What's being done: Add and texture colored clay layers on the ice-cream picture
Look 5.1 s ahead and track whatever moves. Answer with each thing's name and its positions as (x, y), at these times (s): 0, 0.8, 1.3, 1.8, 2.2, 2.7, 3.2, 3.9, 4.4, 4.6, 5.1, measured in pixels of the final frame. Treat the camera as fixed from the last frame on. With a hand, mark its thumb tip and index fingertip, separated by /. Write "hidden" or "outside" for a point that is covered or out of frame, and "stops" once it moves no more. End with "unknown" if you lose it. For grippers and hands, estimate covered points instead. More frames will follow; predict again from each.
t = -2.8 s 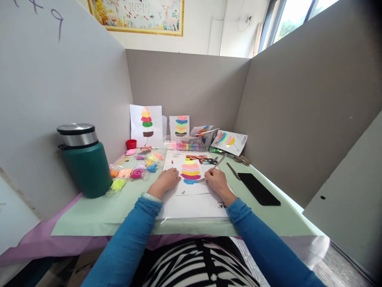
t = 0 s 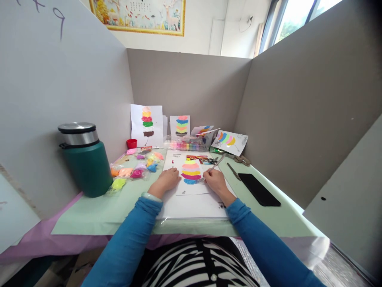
metal clay sculpting tool: (212, 169) (209, 168) (210, 168) (209, 170) (187, 159) (175, 164) (174, 165) (172, 166) (174, 167) (175, 167) (171, 166)
left hand: (179, 177)/(179, 177) (180, 177)/(179, 177) (180, 177)/(179, 177) (194, 178)/(197, 170) (187, 172)/(191, 172) (183, 169)/(185, 172) (184, 172)/(184, 176) (177, 175)/(179, 176) (184, 175)/(184, 177) (183, 175)/(183, 177) (178, 174)/(179, 175)
right hand: (206, 173)/(203, 177) (203, 173)/(201, 177) (204, 172)/(202, 177) (196, 174)/(192, 176) (202, 169)/(201, 168) (207, 175)/(208, 177) (210, 178)/(208, 176) stops

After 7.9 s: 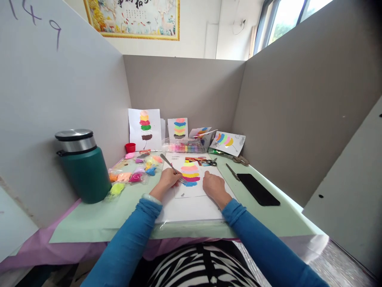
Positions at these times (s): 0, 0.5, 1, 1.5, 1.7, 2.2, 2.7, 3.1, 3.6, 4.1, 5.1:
metal clay sculpting tool: (173, 168) (170, 167) (171, 168) (169, 167) (170, 168) (170, 168) (170, 167) (167, 167) (169, 168) (172, 168) (204, 167)
left hand: (181, 176)/(182, 179) (178, 175)/(180, 178) (178, 177)/(179, 179) (177, 175)/(178, 178) (178, 177)/(179, 180) (178, 176)/(178, 181) (176, 176)/(177, 180) (174, 175)/(176, 178) (176, 177)/(177, 180) (181, 178)/(180, 182) (191, 177)/(184, 186)
right hand: (207, 178)/(206, 178) (208, 178)/(207, 178) (207, 178)/(207, 177) (207, 178)/(207, 178) (207, 178)/(207, 177) (207, 178)/(207, 178) (207, 178)/(207, 178) (207, 178)/(207, 178) (208, 178)/(207, 178) (208, 178)/(207, 178) (199, 167)/(196, 173)

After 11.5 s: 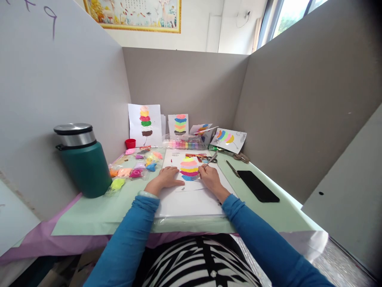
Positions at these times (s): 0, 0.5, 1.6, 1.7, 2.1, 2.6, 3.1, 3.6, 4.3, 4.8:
right hand: (201, 167)/(199, 174) (202, 168)/(200, 175) (198, 168)/(198, 175) (202, 168)/(200, 174) (199, 168)/(198, 175) (207, 164)/(204, 168) (203, 166)/(199, 168) (198, 171)/(197, 177) (205, 169)/(203, 173) (207, 169)/(204, 173)

